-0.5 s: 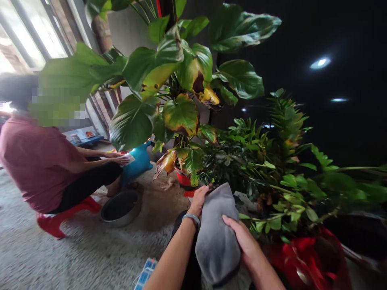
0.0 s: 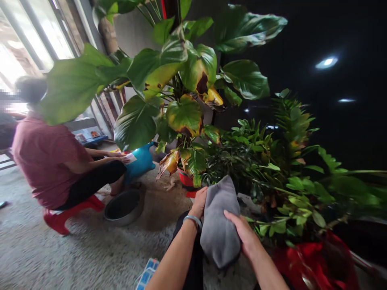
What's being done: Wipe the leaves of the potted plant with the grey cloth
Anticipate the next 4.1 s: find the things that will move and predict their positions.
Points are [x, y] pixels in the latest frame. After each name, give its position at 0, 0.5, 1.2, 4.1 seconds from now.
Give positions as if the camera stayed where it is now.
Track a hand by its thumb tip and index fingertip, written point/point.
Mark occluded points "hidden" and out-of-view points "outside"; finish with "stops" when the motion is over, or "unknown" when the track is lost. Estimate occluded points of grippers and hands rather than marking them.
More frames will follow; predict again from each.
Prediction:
grey cloth: [220, 223] [234, 235] [224, 199] [194, 205]
right hand: [223, 206]/[222, 208] [235, 217]/[233, 218] [227, 185]/[226, 182] [195, 187]/[196, 186]

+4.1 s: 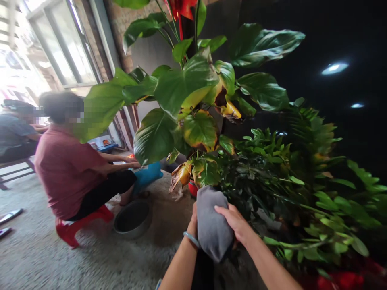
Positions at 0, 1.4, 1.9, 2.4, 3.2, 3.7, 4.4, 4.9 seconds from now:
grey cloth: [214, 223] [223, 206] [234, 207] [250, 200] [265, 248] [260, 227] [270, 192] [267, 184]
right hand: [215, 203]/[215, 201] [225, 192]/[226, 193] [239, 194]/[238, 195] [257, 200]/[255, 198] [269, 224]/[260, 223] unknown

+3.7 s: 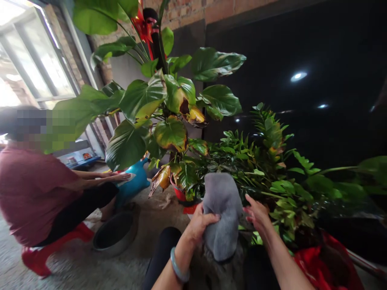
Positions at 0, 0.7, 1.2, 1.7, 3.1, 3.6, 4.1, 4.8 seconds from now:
grey cloth: [221, 216] [231, 185] [227, 178] [224, 182] [219, 235] [217, 198] [216, 190] [216, 231]
left hand: [221, 218]/[219, 205] [230, 180]/[229, 181] [229, 179]/[227, 179] [225, 178]/[223, 178] [221, 223]/[221, 222] [217, 194]/[215, 194] [215, 189]/[214, 188] [218, 223]/[215, 219]

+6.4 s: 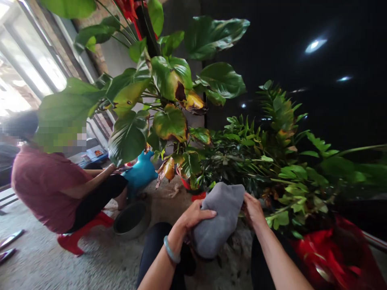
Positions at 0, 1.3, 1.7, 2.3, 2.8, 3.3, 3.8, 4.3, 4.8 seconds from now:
grey cloth: [218, 218] hidden [201, 197] [195, 189] [210, 210] [207, 211] [230, 195] [230, 198] [225, 201]
right hand: [236, 191]/[239, 195] [235, 191]/[237, 194] [235, 191]/[238, 194] [234, 191]/[237, 195] [243, 189]/[245, 193] [250, 180]/[253, 186] [248, 188]/[251, 191] [247, 189]/[252, 193] [243, 191]/[250, 196]

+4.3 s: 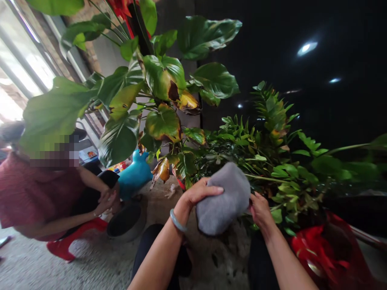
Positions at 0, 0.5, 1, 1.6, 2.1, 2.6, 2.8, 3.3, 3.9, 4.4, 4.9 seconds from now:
grey cloth: [223, 199] [218, 202] [215, 204] [213, 188] [213, 197] [209, 226] [205, 177] [199, 175] [183, 178] [191, 173] [185, 171]
left hand: [225, 190]/[224, 188] [221, 194]/[220, 193] [218, 197]/[216, 195] [211, 185]/[211, 184] [211, 192]/[211, 190] [212, 216]/[211, 214] [204, 178]/[205, 178] [198, 172]/[198, 172] [182, 174]/[180, 176] [189, 167]/[188, 167] [182, 170]/[185, 171]
right hand: [241, 189]/[246, 193] [237, 192]/[244, 196] [241, 191]/[243, 194] [239, 189]/[240, 191] [238, 193]/[242, 193] [237, 195]/[240, 195] [235, 194]/[240, 195] [234, 193]/[238, 194] [221, 189]/[224, 189] [207, 185]/[214, 190] [215, 187]/[219, 192]

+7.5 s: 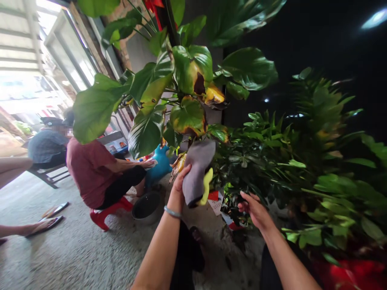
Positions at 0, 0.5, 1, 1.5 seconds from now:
grey cloth: [198, 172] [201, 188] [205, 192] [212, 206]
left hand: [194, 167]/[198, 169] [198, 179]/[201, 182] [203, 180]/[204, 181] [212, 194]/[210, 195]

